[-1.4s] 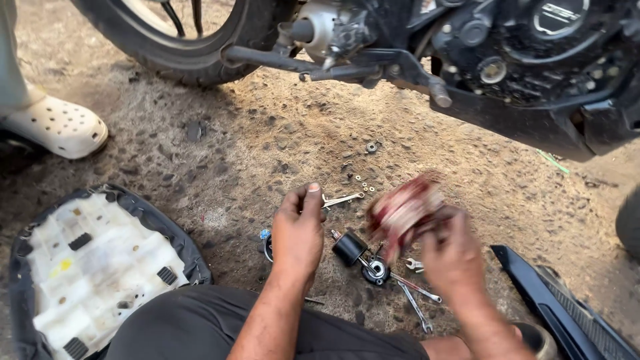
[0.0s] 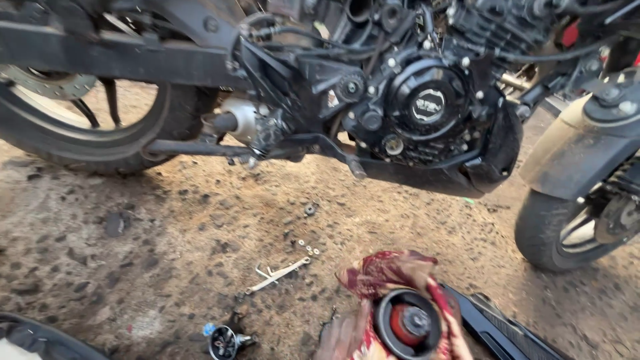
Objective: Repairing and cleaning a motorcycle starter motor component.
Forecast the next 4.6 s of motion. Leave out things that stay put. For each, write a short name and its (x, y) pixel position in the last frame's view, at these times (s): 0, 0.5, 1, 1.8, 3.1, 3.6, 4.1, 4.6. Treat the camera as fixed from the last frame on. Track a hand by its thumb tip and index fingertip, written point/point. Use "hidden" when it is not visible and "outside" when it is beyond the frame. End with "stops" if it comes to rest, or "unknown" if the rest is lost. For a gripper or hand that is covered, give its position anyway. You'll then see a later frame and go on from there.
red and cream patterned rag: (392, 282) (383, 312) (370, 356) outside (362, 335) (339, 349) outside (375, 355)
black cylindrical starter motor body with shaft: (408, 323) (399, 352) outside outside outside (342, 323) (357, 338) outside

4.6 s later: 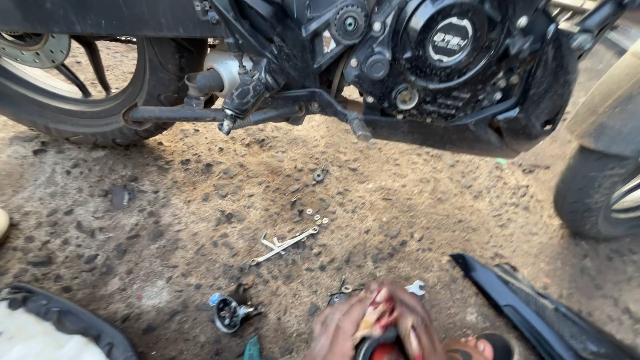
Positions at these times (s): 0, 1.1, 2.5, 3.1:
red and cream patterned rag: (382, 315) (346, 321) (378, 303) (373, 298)
black cylindrical starter motor body with shaft: (382, 350) (341, 311) (404, 256) (400, 283)
left hand: (385, 343)/(362, 291) (369, 342)/(346, 310) (341, 317)/(330, 306) (327, 273)/(348, 260)
right hand: (411, 317)/(387, 293) (368, 313)/(352, 285) (408, 281)/(399, 252) (402, 321)/(400, 249)

